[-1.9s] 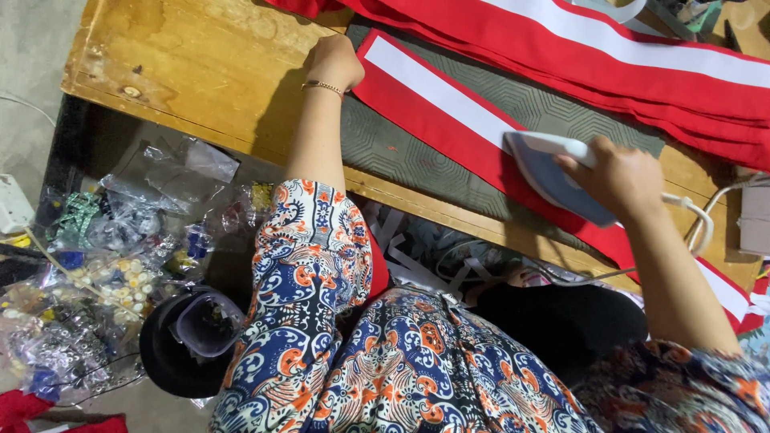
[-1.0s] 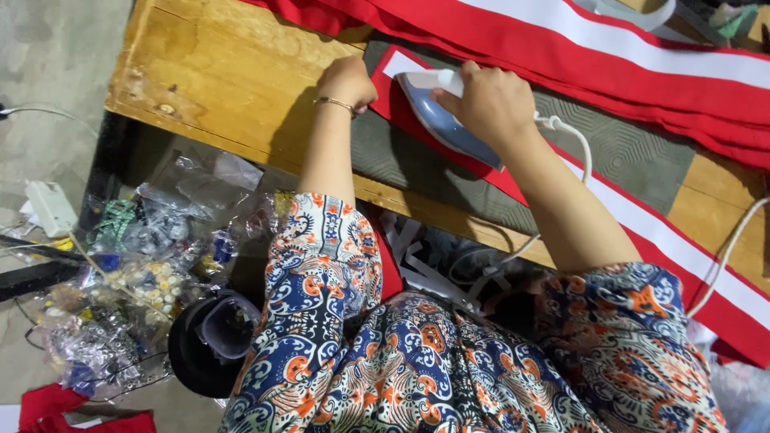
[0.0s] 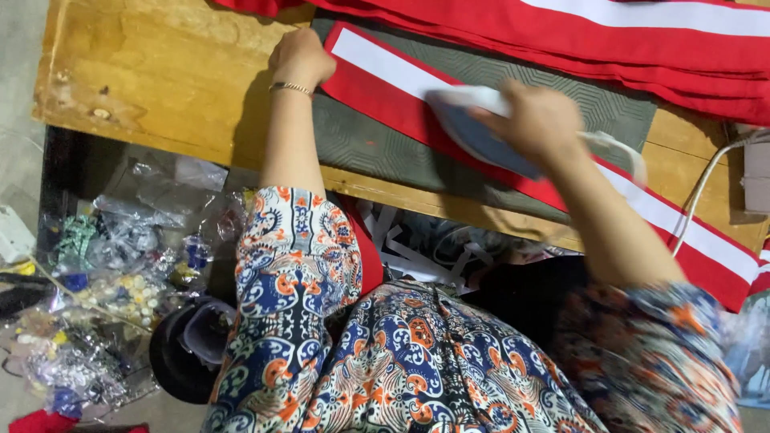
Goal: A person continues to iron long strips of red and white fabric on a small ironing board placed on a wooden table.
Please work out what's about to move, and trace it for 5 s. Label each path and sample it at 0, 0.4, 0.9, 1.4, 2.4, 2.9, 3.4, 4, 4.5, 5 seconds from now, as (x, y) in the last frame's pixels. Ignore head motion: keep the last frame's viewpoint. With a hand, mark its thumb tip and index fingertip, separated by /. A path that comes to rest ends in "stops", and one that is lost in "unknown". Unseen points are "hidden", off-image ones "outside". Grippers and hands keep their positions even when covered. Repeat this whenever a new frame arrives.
blue and white electric iron: (496, 127) (598, 172) (435, 84) (460, 94) (409, 79) (457, 115) (503, 133) (412, 77) (437, 88) (388, 61)
left hand: (313, 67)/(315, 64) (314, 65)/(319, 65) (319, 63)/(318, 63) (310, 62)/(314, 62) (311, 55)/(313, 49) (321, 56)/(325, 59) (312, 68)/(318, 65) (318, 66)/(316, 57) (312, 65)/(321, 66) (311, 70)/(317, 84)
right hand: (473, 111)/(509, 101) (589, 165)/(634, 158) (405, 69)/(444, 53) (435, 76)/(474, 62) (380, 62)/(401, 33) (434, 98)/(457, 76) (481, 116)/(504, 96) (383, 58)/(408, 30) (411, 67)/(439, 40) (354, 35)/(380, 12)

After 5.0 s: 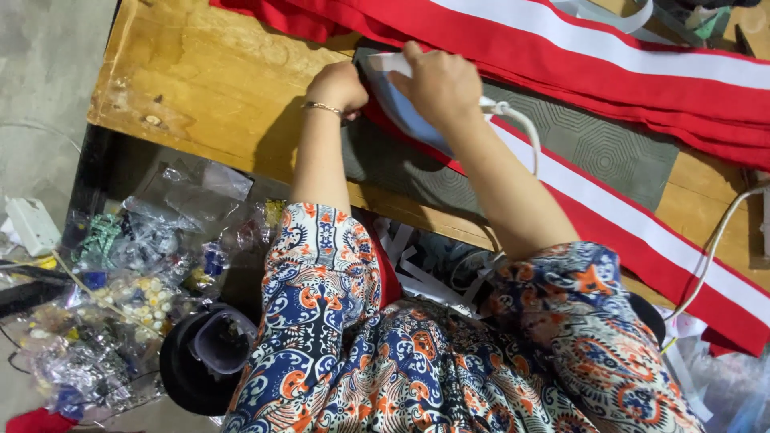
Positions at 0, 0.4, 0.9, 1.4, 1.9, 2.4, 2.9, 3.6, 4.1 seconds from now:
blue and white electric iron: (419, 99) (499, 147) (595, 195) (520, 138) (508, 142) (468, 117) (440, 106) (614, 202) (545, 155)
red fabric strip with white stripe: (547, 190) (563, 200) (572, 194) (576, 200) (578, 200) (571, 197) (567, 194) (569, 195) (574, 194)
left hand: (348, 103)/(353, 115) (356, 97)/(355, 96) (355, 92)/(359, 92) (354, 92)/(357, 90) (354, 89)/(358, 92) (345, 90)/(352, 93) (353, 84)/(349, 80) (354, 90)/(358, 92) (355, 87)/(358, 89)
right hand: (390, 74)/(415, 55) (476, 125)/(503, 118) (575, 184)/(619, 178) (495, 118)/(536, 113) (483, 127)/(519, 115) (440, 99)/(477, 90) (413, 79)/(447, 74) (591, 187)/(633, 186) (520, 137)/(561, 131)

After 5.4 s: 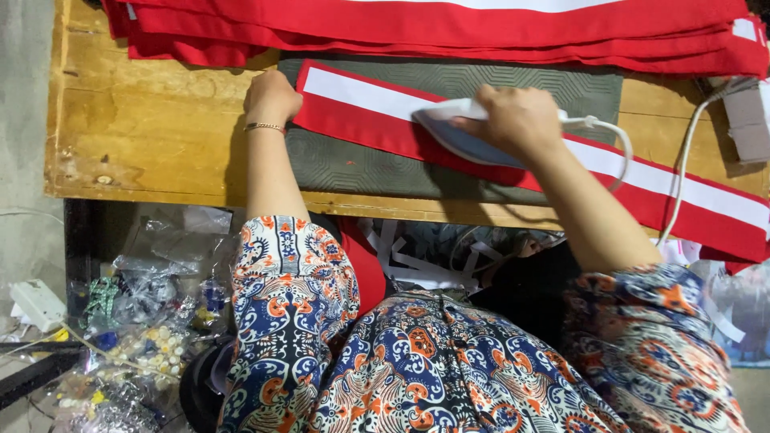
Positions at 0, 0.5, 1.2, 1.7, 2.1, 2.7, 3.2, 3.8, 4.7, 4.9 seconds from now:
blue and white electric iron: (484, 130) (382, 99) (402, 115) (384, 107) (565, 151) (427, 118) (366, 92) (349, 68) (517, 138) (549, 146)
red fabric strip with white stripe: (520, 152) (512, 154) (512, 157) (510, 157) (515, 156) (512, 157) (497, 147) (485, 129) (512, 148) (514, 149)
right hand: (451, 120)/(493, 110) (352, 91)/(382, 69) (370, 103)/(402, 84) (353, 94)/(383, 74) (543, 144)/(581, 127) (397, 109)/(432, 91) (332, 83)/(363, 58) (313, 54)/(342, 33) (493, 130)/(532, 114) (525, 137)/(565, 122)

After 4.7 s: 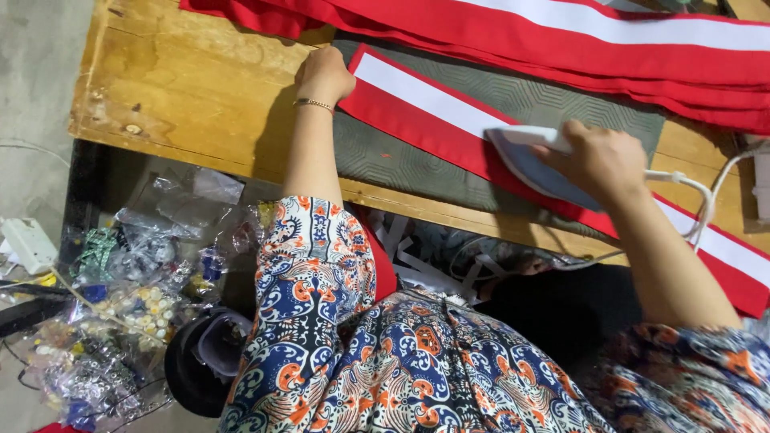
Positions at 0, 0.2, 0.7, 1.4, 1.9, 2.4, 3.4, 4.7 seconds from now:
blue and white electric iron: (558, 164) (586, 177) (438, 95) (432, 88) (436, 92) (455, 104) (629, 188) (625, 184)
right hand: (536, 152)/(577, 143) (565, 164)/(606, 156) (409, 79)/(442, 63) (401, 65)/(438, 53) (407, 73)/(441, 59) (428, 93)/(466, 73) (610, 176)/(655, 169) (606, 171)/(652, 166)

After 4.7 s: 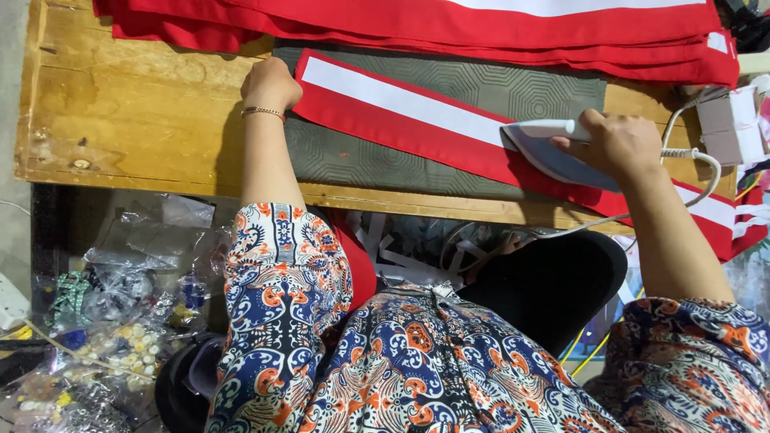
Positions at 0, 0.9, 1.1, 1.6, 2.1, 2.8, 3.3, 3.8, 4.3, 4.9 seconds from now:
blue and white electric iron: (575, 152) (413, 95) (385, 97) (420, 110) (548, 157) (518, 129) (487, 135) (415, 109) (413, 111) (535, 148)
right hand: (555, 142)/(596, 131) (383, 83)/(418, 63) (353, 89)/(386, 67) (390, 97)/(424, 84) (525, 153)/(566, 141) (492, 117)/(533, 103) (459, 133)/(498, 110) (382, 104)/(418, 82) (380, 97)/(414, 84) (512, 144)/(556, 131)

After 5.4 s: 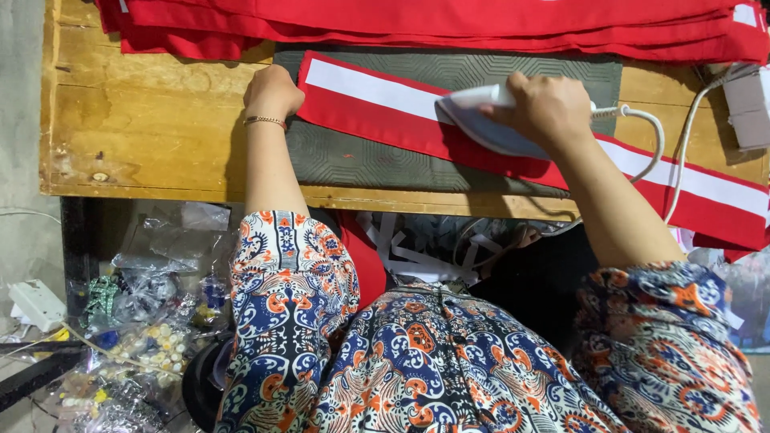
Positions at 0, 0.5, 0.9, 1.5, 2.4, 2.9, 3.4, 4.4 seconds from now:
blue and white electric iron: (508, 120) (480, 107) (595, 78) (704, 89) (543, 121) (480, 119) (507, 126) (477, 107)
red fabric strip with white stripe: (521, 141) (524, 143) (483, 133) (484, 139) (443, 127) (449, 124) (448, 124) (452, 120)
left hand: (285, 98)/(288, 103) (288, 93)/(289, 102) (194, 37)/(199, 34) (263, 69)/(253, 74) (285, 93)/(281, 101) (328, 101)/(324, 116) (330, 99)/(320, 105) (329, 96)/(319, 106)
right hand: (483, 109)/(526, 95) (446, 92)/(485, 75) (618, 36)/(632, 41) (693, 106)/(711, 102) (520, 115)/(547, 96) (437, 111)/(476, 95) (472, 119)/(508, 104) (443, 96)/(476, 76)

